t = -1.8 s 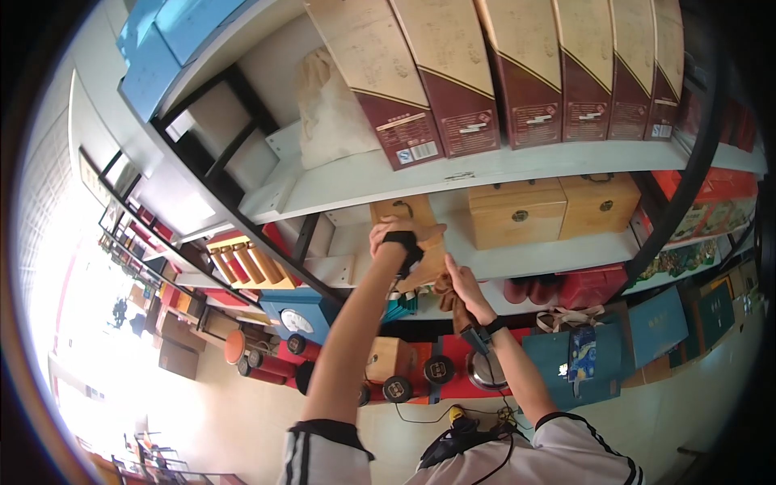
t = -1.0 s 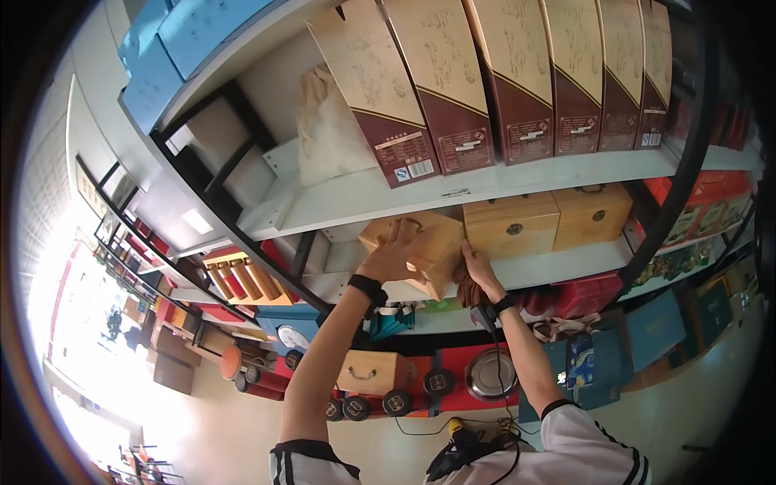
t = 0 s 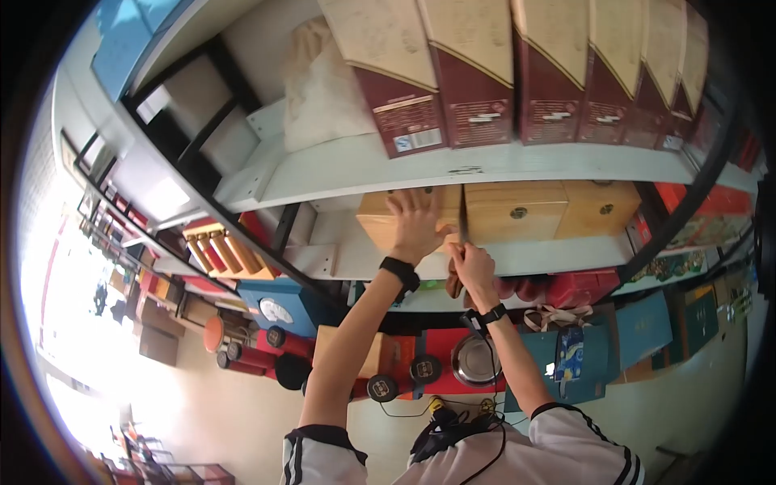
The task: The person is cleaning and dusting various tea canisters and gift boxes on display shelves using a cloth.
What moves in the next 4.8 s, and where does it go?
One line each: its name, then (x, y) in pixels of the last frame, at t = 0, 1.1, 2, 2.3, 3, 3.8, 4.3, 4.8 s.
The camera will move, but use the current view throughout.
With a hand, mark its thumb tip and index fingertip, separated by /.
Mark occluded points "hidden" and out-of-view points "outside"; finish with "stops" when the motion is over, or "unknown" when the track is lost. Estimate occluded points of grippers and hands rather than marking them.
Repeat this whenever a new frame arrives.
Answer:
brown cloth: (456, 281) hidden hidden (363, 474) (308, 461) (322, 461) (298, 455) (305, 452)
red tea canister with black lid: (424, 367) (424, 367) (431, 398) (346, 452) (258, 439) (307, 432) (298, 414) (311, 424)
left hand: (454, 224)/(435, 179) (308, 479)/(274, 443) (372, 436)/(363, 412) (351, 473)/(357, 430) (242, 448)/(249, 414) (298, 452)/(317, 432) (302, 438)/(304, 416) (312, 462)/(316, 422)
right hand: (449, 244)/(462, 253) (448, 375)/(457, 336) (427, 407)/(454, 383) (344, 475)/(371, 444) (325, 459)/(319, 429) (334, 456)/(328, 445) (301, 458)/(300, 435) (351, 431)/(344, 417)

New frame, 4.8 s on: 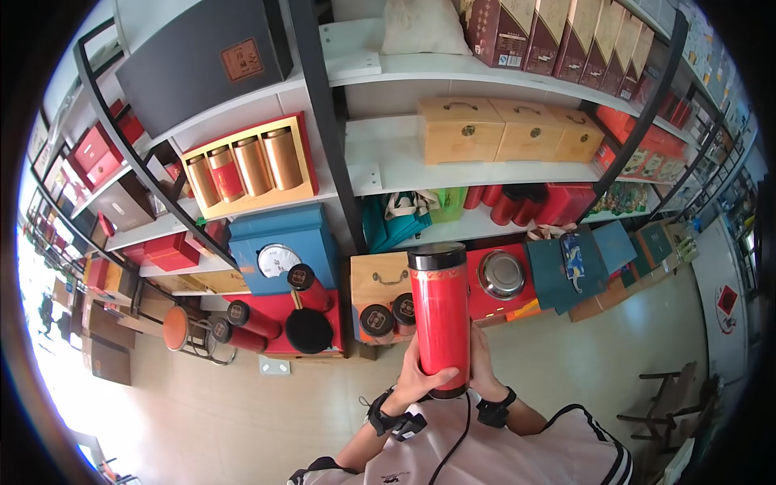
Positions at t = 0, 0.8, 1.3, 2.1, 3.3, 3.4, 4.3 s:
brown cloth: (459, 348) (474, 328) (519, 289) (482, 349) (527, 288) (533, 268) (373, 153)
red tea canister with black lid: (440, 319) (452, 312) (473, 321) (454, 317) (507, 244) (513, 215) (363, 117)
left hand: (457, 369)/(436, 320) (457, 367)/(419, 313) (467, 383)/(439, 335) (448, 387)/(424, 337) (495, 311)/(454, 263) (492, 309)/(451, 263) (421, 370)/(388, 360)
right hand: (472, 319)/(453, 312) (442, 346)/(474, 287) (514, 292)/(526, 258) (472, 309)/(455, 296) (519, 275)/(510, 227) (527, 240)/(521, 199) (353, 120)/(368, 103)

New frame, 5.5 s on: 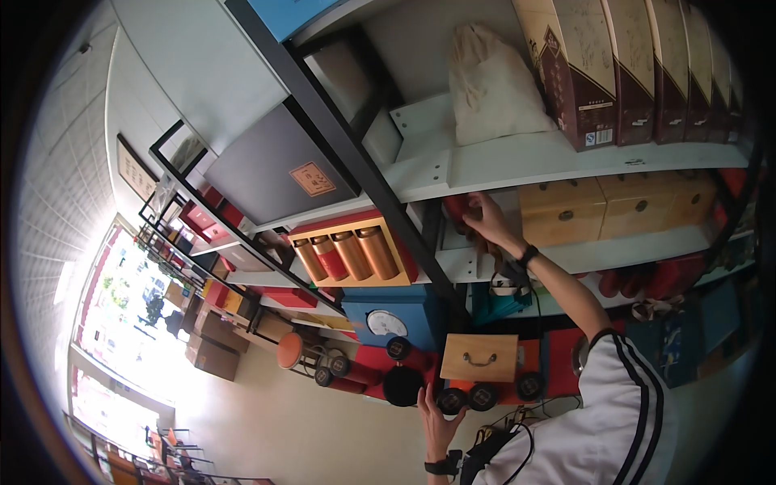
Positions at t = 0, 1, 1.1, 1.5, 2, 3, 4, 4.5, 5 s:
brown cloth: (480, 240) (549, 464) (521, 474) (465, 481) (458, 468) (436, 482) outside outside outside
red tea canister with black lid: (451, 401) (437, 407) (427, 408) (389, 456) outside (412, 476) (407, 454) (409, 467) (415, 456)
left hand: (463, 404)/(429, 384) (436, 412)/(418, 390) (421, 414)/(400, 395) (348, 454)/(362, 443) outside/(335, 463) outside/(410, 468) (400, 475)/(402, 443) outside/(380, 460) outside/(416, 467)
right hand: (464, 216)/(471, 191) (589, 454)/(590, 444) (560, 465)/(560, 454) (484, 476)/(483, 459) (455, 481)/(458, 472) outside/(427, 472) outside outside/(417, 474) outside/(428, 484)

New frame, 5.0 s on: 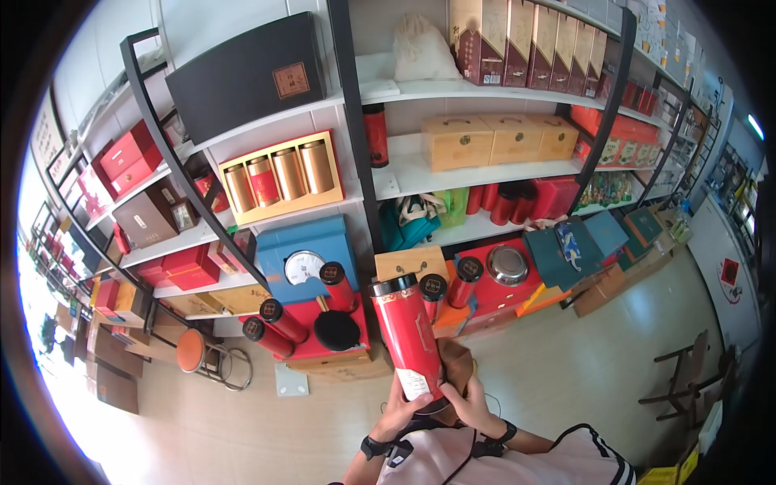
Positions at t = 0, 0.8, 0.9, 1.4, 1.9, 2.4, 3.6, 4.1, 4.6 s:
brown cloth: (455, 370) (426, 404) (445, 382) (419, 385) (519, 348) (545, 298) (416, 164) (410, 162) (455, 171)
red tea canister with black lid: (410, 341) (403, 331) (423, 336) (454, 401) (454, 396) (504, 314) (408, 136) (396, 136) (398, 132)
left hand: (429, 395)/(414, 360) (427, 380)/(397, 345) (435, 387)/(401, 344) (421, 453)/(433, 408) (427, 444)/(433, 399) (475, 360)/(472, 326) (453, 315)/(429, 301) (424, 347)/(403, 330) (439, 306)/(413, 283)
right hand: (441, 387)/(442, 364) (423, 382)/(418, 360) (428, 348)/(422, 328) (417, 361)/(403, 389) (480, 322)/(463, 336) (528, 309)/(518, 275) (397, 136)/(413, 125) (386, 129)/(399, 113) (443, 151)/(444, 146)

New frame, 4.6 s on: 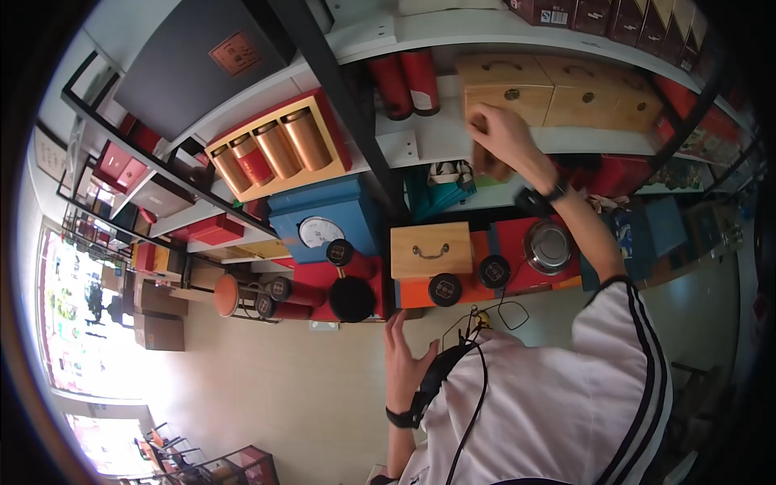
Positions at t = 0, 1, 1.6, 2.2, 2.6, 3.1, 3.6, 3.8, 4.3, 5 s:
brown cloth: (487, 155) (506, 370) (426, 350) (460, 393) (394, 410) (398, 409) (400, 397) (373, 428) (425, 430) (511, 386)
red tea canister with black lid: (444, 290) (380, 339) (390, 408) (424, 405) (451, 395) (433, 411) (414, 384) (420, 371) (387, 391) (428, 453)
left hand: (435, 337)/(408, 310) (337, 346)/(353, 337) (366, 428)/(336, 404) (389, 425)/(383, 393) (408, 427)/(391, 399) (401, 439)/(410, 442) (370, 423)/(376, 401) (366, 411)/(392, 399) (347, 422)/(397, 414) outside/(428, 451)
right hand: (472, 124)/(475, 115) (531, 374)/(525, 342) (461, 361)/(447, 347) (495, 389)/(488, 378) (394, 436)/(374, 435) (416, 427)/(406, 421) (410, 436)/(402, 430) (404, 438)/(392, 438) (406, 422)/(405, 409) (472, 408)/(474, 393)

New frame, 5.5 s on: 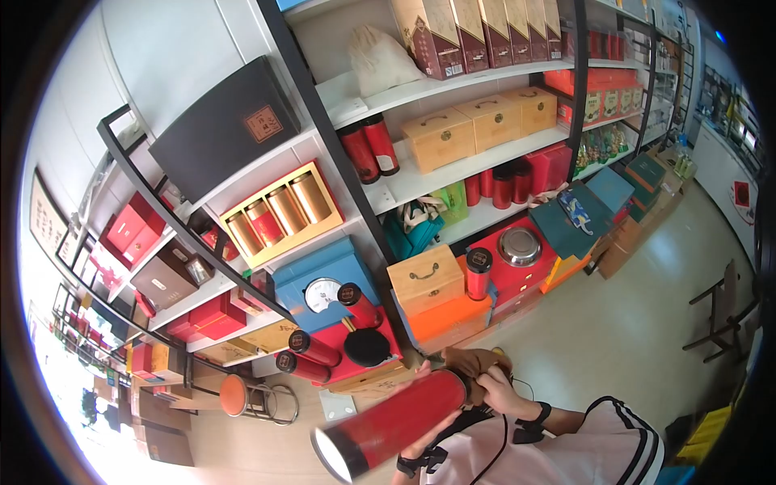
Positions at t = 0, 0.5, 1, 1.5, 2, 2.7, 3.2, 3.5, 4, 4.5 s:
brown cloth: (474, 367) (462, 395) (491, 365) (452, 199) (421, 166) (457, 223) (482, 267) (496, 293) (510, 312) (492, 357)
red tea canister with black lid: (392, 424) (378, 409) (467, 374) (430, 166) (385, 155) stops
red tea canister with black lid: (478, 273) (478, 273) (478, 273) (478, 273) (478, 273) (478, 273) (478, 273) (481, 269) (466, 328) (430, 374)
left hand: (467, 408)/(434, 370) (428, 397)/(431, 379) (439, 358)/(450, 345) (414, 319)/(400, 299) (440, 328)/(427, 316) (448, 326)/(439, 314) (438, 329)/(432, 315) (430, 319)/(425, 304) (449, 348)/(423, 317) (400, 393)/(394, 378)
right hand: (472, 373)/(462, 362) (455, 385)/(460, 395) (465, 362)/(455, 357) (424, 175)/(427, 152) (380, 162)/(393, 140) (397, 158)/(402, 148) (501, 198)/(504, 180) (482, 284)/(482, 258) (475, 335)/(472, 308) (513, 325)/(509, 306)

